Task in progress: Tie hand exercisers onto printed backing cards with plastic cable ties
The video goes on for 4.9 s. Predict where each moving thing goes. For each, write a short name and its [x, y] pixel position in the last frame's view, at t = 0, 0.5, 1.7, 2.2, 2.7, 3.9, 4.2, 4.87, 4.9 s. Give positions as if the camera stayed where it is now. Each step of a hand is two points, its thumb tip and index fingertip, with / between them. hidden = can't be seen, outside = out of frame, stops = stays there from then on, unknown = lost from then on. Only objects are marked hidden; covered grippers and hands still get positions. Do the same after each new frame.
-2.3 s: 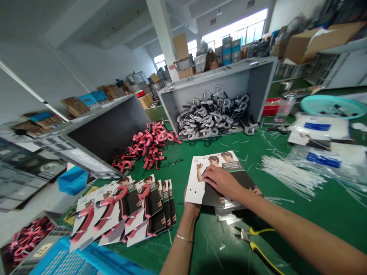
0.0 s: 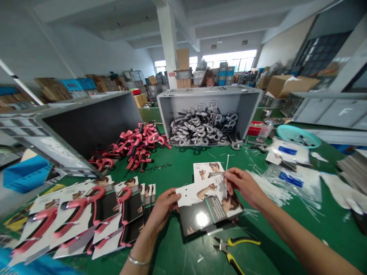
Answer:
printed backing card: [202, 205] [206, 204] [209, 203] [209, 203] [209, 203] [208, 202] stops
white plastic cable tie: [227, 167] [199, 168] [194, 177] [195, 177] [194, 178] [191, 182] [192, 182] [189, 187] [190, 188]
left hand: [182, 193]/[184, 191] [185, 189]/[185, 188] [181, 181]/[186, 182] [190, 189]/[190, 186] [190, 191]/[186, 189] [185, 202]/[189, 199] [191, 196]/[192, 191] [190, 195]/[187, 187] [190, 195]/[185, 186]
right hand: [227, 172]/[227, 177] [196, 170]/[197, 173] [193, 176]/[194, 178] [192, 182]/[190, 183] [192, 180]/[190, 183] [193, 179]/[191, 181] [193, 180]/[191, 182] [191, 189]/[189, 188] [191, 190]/[189, 188]

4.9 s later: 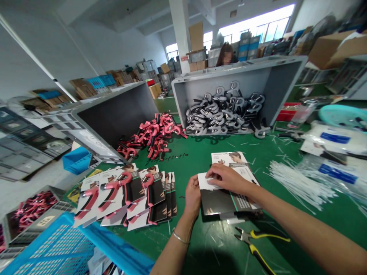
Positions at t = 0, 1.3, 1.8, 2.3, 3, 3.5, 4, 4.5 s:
printed backing card: [226, 192] [233, 179] stops
pink and black hand exerciser: hidden hidden [165, 150] [181, 152] [238, 161] [237, 179] stops
pair of pink and black hand exercisers: hidden hidden [168, 154] [177, 160] [194, 170] stops
white plastic cable tie: [208, 179] hidden hidden [232, 194] [232, 194] [232, 194] hidden hidden

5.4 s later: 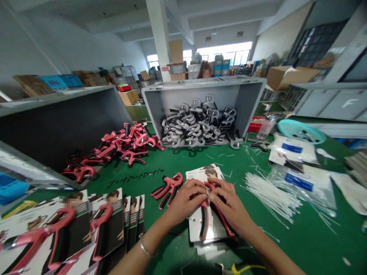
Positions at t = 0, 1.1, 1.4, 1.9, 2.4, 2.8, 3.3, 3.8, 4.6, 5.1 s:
printed backing card: [209, 206] [213, 210] [215, 211] [212, 210] [215, 214] [213, 214] [213, 212] [211, 214] [216, 211] [214, 210]
pink and black hand exerciser: [211, 205] [206, 207] [206, 207] [205, 203] [208, 216] [208, 212] [208, 211] [209, 210] [213, 206] [213, 206]
white plastic cable tie: hidden hidden hidden hidden [200, 230] [203, 230] [199, 232] [208, 222] [213, 228] [213, 227]
left hand: [207, 194]/[210, 197] [197, 226]/[197, 225] [196, 228]/[197, 224] [191, 230]/[195, 224] [196, 233]/[201, 224] [191, 224]/[195, 225] [191, 228]/[193, 230] [201, 229]/[204, 227] [212, 230]/[215, 233] [211, 232]/[215, 233]
right hand: [210, 194]/[210, 202] [211, 226]/[206, 225] [210, 223]/[204, 218] [200, 227]/[197, 230] [221, 227]/[213, 223] [218, 234]/[209, 236] [209, 231]/[206, 235] [217, 223]/[219, 229] [219, 226]/[222, 233] [218, 226]/[220, 231]

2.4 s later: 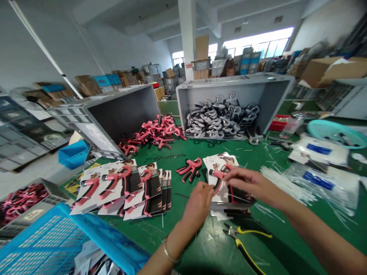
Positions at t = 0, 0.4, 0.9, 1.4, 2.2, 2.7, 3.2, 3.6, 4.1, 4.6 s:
white plastic cable tie: [216, 191] [218, 190] [215, 191] [223, 186] [227, 190] stops
left hand: [213, 191]/[217, 188] [210, 185]/[213, 186] [209, 189]/[211, 191] [218, 188]/[220, 188] [225, 190]/[228, 192] [225, 191]/[228, 192] [225, 191]/[227, 192] [225, 191]/[227, 192] [224, 192]/[227, 193] [225, 192]/[225, 196]
right hand: [233, 178]/[228, 179] [230, 192]/[223, 193] [223, 189]/[221, 191] [230, 187]/[231, 191] [231, 189]/[233, 194] [230, 190]/[232, 193] [230, 190]/[231, 194] [232, 189]/[232, 193] [231, 192]/[232, 193] [230, 192]/[232, 195]

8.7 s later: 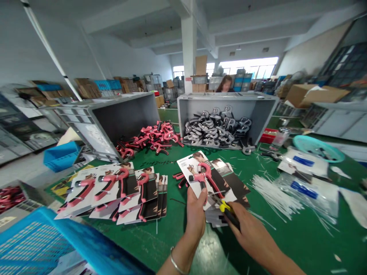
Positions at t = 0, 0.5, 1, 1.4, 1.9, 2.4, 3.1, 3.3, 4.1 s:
printed backing card: [203, 176] [164, 169] [114, 184] [112, 171] stops
printed backing card: [228, 182] [228, 182] [228, 182] [227, 185] [231, 192] [228, 190] [220, 190] [214, 189] [211, 193]
pink and black hand exerciser: [204, 177] [165, 169] [113, 181] [110, 171] stops
yellow-handled cutting pliers: [228, 212] [230, 229] [233, 245] stops
white plastic cable tie: hidden hidden hidden hidden [264, 186] [273, 181] [243, 180] [223, 171] [211, 177]
left hand: [207, 189]/[202, 181] [155, 178]/[154, 168] [130, 176]/[129, 167] [222, 188]/[211, 174] [220, 195]/[216, 184] [218, 192]/[214, 185] [208, 193]/[206, 183] [203, 193]/[203, 181] [207, 191]/[205, 191]

